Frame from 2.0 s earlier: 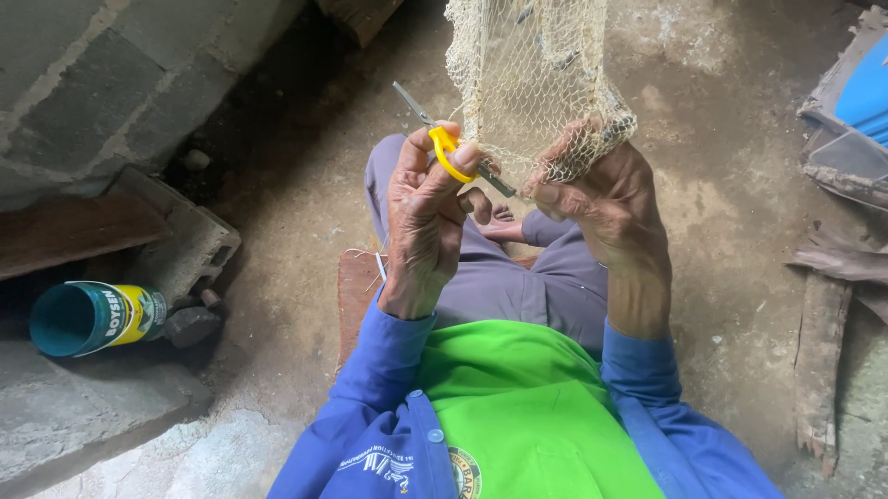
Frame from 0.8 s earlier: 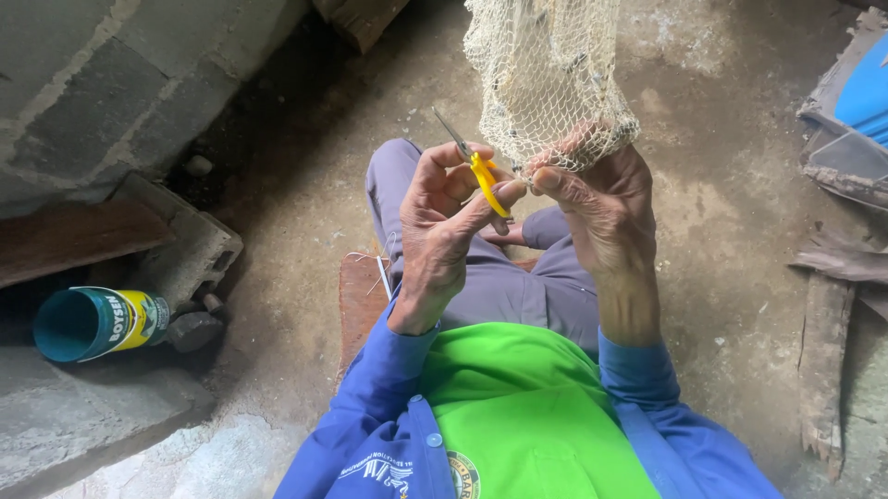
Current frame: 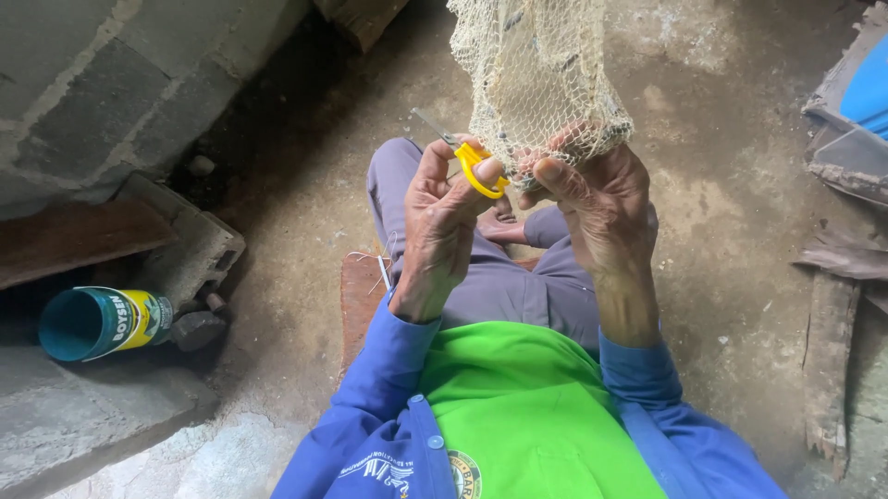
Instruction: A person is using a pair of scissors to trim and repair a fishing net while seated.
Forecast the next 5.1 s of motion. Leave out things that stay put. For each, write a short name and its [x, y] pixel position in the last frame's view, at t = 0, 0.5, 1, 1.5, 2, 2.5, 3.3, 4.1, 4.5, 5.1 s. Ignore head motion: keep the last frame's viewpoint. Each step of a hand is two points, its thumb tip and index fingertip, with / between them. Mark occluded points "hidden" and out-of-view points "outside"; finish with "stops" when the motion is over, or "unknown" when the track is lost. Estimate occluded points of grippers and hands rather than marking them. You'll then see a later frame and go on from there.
yellow-handled scissors: [465, 154] [458, 150] [472, 159] [490, 173] [469, 173] [516, 190] [525, 178] [532, 179] [487, 182] [496, 169]
cream fishing net: [541, 86] [527, 87] [541, 89] [557, 91] [557, 86] [558, 86] [558, 85] stops
left hand: [492, 167]/[474, 138] [482, 168]/[461, 135] [494, 178]/[474, 148] [519, 195]/[492, 157] [500, 190]/[466, 149] [516, 198]/[512, 173] [524, 181]/[522, 158] [525, 179]/[527, 160] [491, 184]/[480, 156] [530, 197]/[502, 152]
right hand: [544, 164]/[553, 146] [524, 210]/[542, 212] [548, 196]/[560, 149] [585, 183]/[601, 153] [579, 165]/[592, 133] [572, 162]/[586, 131] [561, 154]/[577, 126] [568, 152]/[581, 132] [583, 147]/[587, 138] [581, 147]/[593, 127]

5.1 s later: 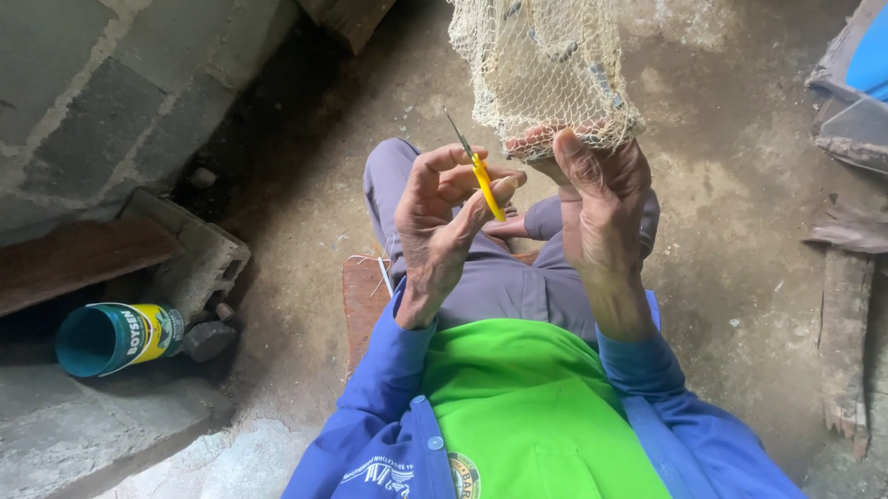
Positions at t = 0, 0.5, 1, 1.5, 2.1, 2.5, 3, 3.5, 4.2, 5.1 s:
yellow-handled scissors: [477, 166] [459, 165] [490, 160] [481, 159] [477, 158] [491, 156] [488, 155] [489, 166] [502, 185] [519, 197]
cream fishing net: [544, 75] [542, 76] [551, 77] [557, 74] [551, 76] [553, 75] [562, 76] [541, 82] [508, 87] [498, 86]
left hand: [513, 193]/[482, 149] [491, 182]/[461, 144] [523, 183]/[493, 145] [515, 175]/[484, 141] [514, 175]/[483, 140] [528, 175]/[494, 140] [522, 167]/[494, 136] [522, 183]/[491, 147] [526, 208]/[502, 162] [521, 203]/[514, 173]
right hand: [564, 139]/[575, 117] [559, 141]/[564, 121] [558, 138]/[567, 115] [558, 138]/[570, 114] [564, 140]/[589, 97] [559, 143]/[584, 100] [556, 140]/[579, 101] [551, 152]/[562, 130] [550, 152]/[553, 139] [533, 180]/[531, 178]

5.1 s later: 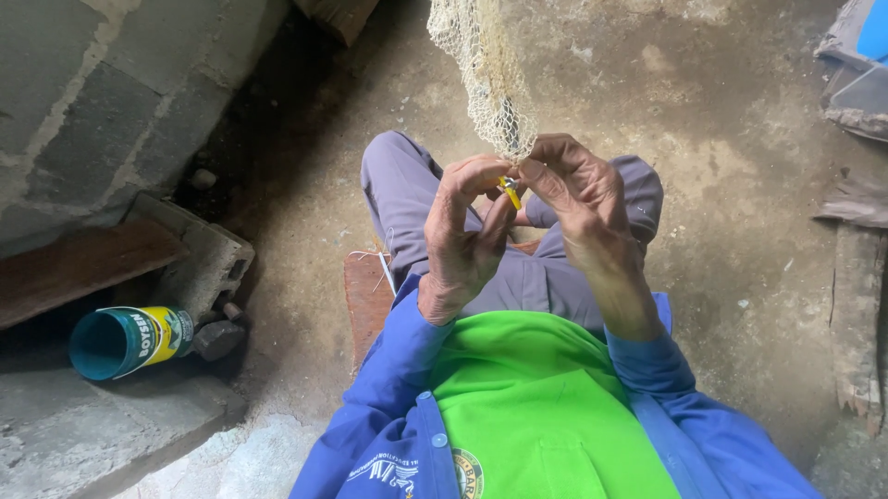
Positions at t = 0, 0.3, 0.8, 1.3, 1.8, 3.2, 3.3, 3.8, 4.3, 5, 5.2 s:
yellow-handled scissors: [509, 187] [490, 188] [490, 191] [488, 188] [489, 186] [495, 183] [497, 182] [510, 178] [512, 177] [516, 175] [519, 175]
cream fishing net: [483, 72] [492, 61] [509, 58] [503, 56] [507, 64] [506, 63] [508, 62] [519, 60] [515, 61] [523, 57] [523, 57]
left hand: [511, 193]/[502, 163] [500, 203]/[489, 168] [483, 216]/[493, 186] [476, 200]/[489, 186] [485, 200]/[483, 194] [491, 196]/[474, 199] [489, 197]/[473, 198] [502, 189]/[490, 191] [501, 187]/[507, 183] [506, 181]/[512, 172] [508, 180]/[521, 170]
right hand: [524, 169]/[522, 167] [536, 153]/[528, 160] [545, 145]/[539, 145] [552, 154]/[540, 154] [550, 159]/[541, 155] [557, 163]/[547, 156] [559, 164]/[550, 154] [568, 168]/[558, 158] [568, 167]/[562, 162] stops

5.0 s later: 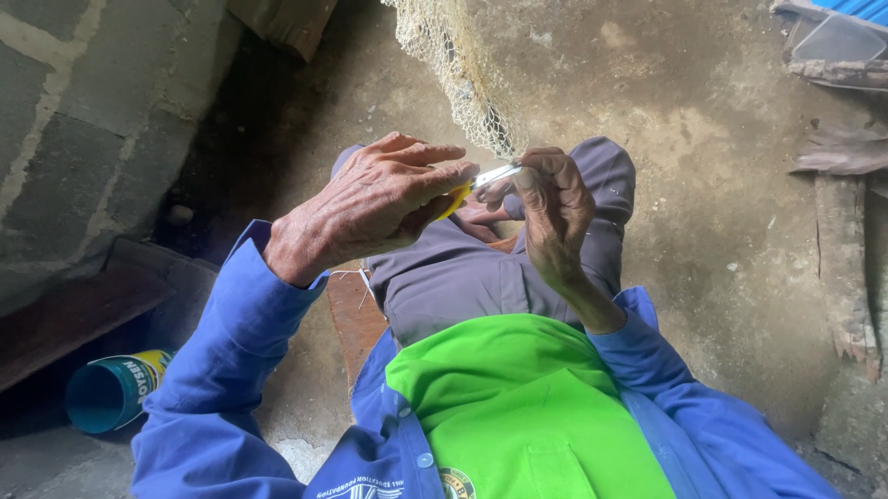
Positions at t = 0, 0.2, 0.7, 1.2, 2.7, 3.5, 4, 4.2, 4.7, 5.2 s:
yellow-handled scissors: [468, 187] [470, 187] [452, 188] [367, 287] [346, 289] [340, 292] [323, 289] [331, 290] [347, 294] [357, 277]
cream fishing net: [455, 69] [454, 69] [408, 16] hidden outside outside outside outside outside outside
left hand: [458, 195]/[463, 185] [460, 193]/[472, 181] [443, 194]/[434, 194] [370, 276]/[369, 256] [354, 298]/[331, 291] [347, 299]/[323, 291] [325, 286]/[316, 289] [339, 294]/[329, 289] [349, 300]/[345, 294] [370, 280]/[346, 276]
right hand: [522, 172]/[518, 167] [520, 173]/[518, 168] [517, 162]/[507, 177] [473, 106]/[478, 111] outside [561, 1]/outside [564, 13]/outside [557, 14]/outside [550, 20]/[522, 5] [525, 25]/[507, 17]

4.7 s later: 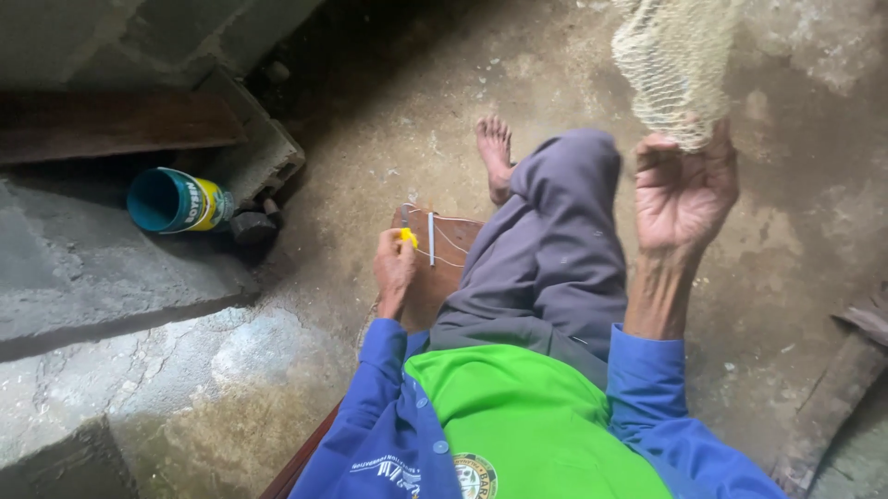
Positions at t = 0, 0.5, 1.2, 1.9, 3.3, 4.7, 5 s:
yellow-handled scissors: [407, 234] [425, 227] [440, 243] [511, 151] [460, 125] [445, 95] [445, 95]
cream fishing net: [676, 67] [685, 29] [662, 56] [669, 4] [680, 2] outside outside
left hand: [407, 241]/[404, 234] [434, 234]/[416, 222] [447, 254]/[441, 236] [518, 143]/[522, 140] [459, 117]/[468, 98] [432, 84]/[456, 66] [440, 87]/[458, 71]
right hand: [723, 129]/[708, 103] [698, 116]/[687, 100] [690, 115]/[682, 104] [675, 118]/[665, 105] [735, 143]/[714, 85] [807, 154]/[782, 101] [787, 151]/[759, 100]

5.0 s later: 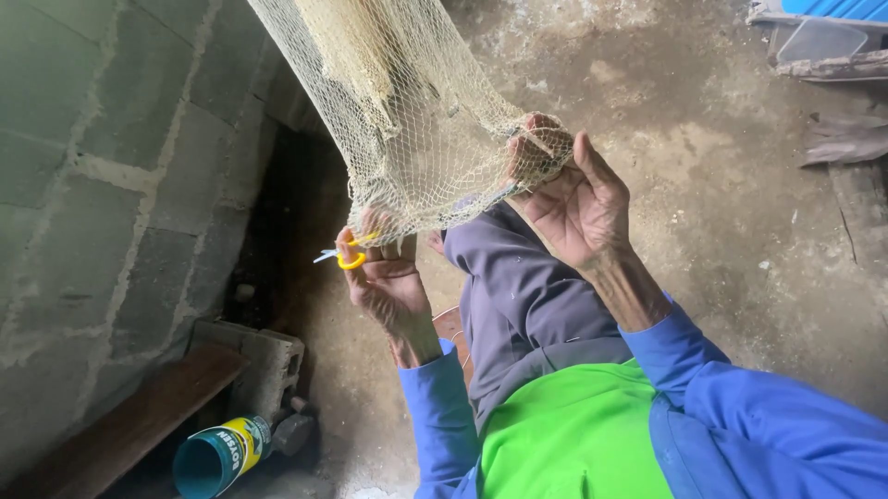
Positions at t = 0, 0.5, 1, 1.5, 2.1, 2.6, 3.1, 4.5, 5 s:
yellow-handled scissors: [347, 251] [441, 239] [385, 265] [330, 339] [302, 309] [340, 284] [404, 257] [265, 341] [267, 331]
cream fishing net: [416, 114] [416, 118] [404, 158] [379, 189] [359, 158] [402, 127] [409, 142] [376, 214] [373, 215]
left hand: [338, 249]/[346, 228] [450, 231]/[448, 216] [395, 264]/[386, 245] [347, 348]/[329, 320] [298, 309]/[301, 287] [352, 271]/[339, 268] [419, 246]/[410, 239] [269, 342]/[261, 318] [275, 332]/[268, 310]
right hand: [583, 139]/[541, 121] [494, 191]/[500, 198] [474, 224]/[481, 249] [491, 142]/[467, 162] [526, 134]/[483, 142] [520, 160]/[471, 153] [488, 207]/[445, 210] [460, 281]/[443, 254] [465, 292]/[488, 285]

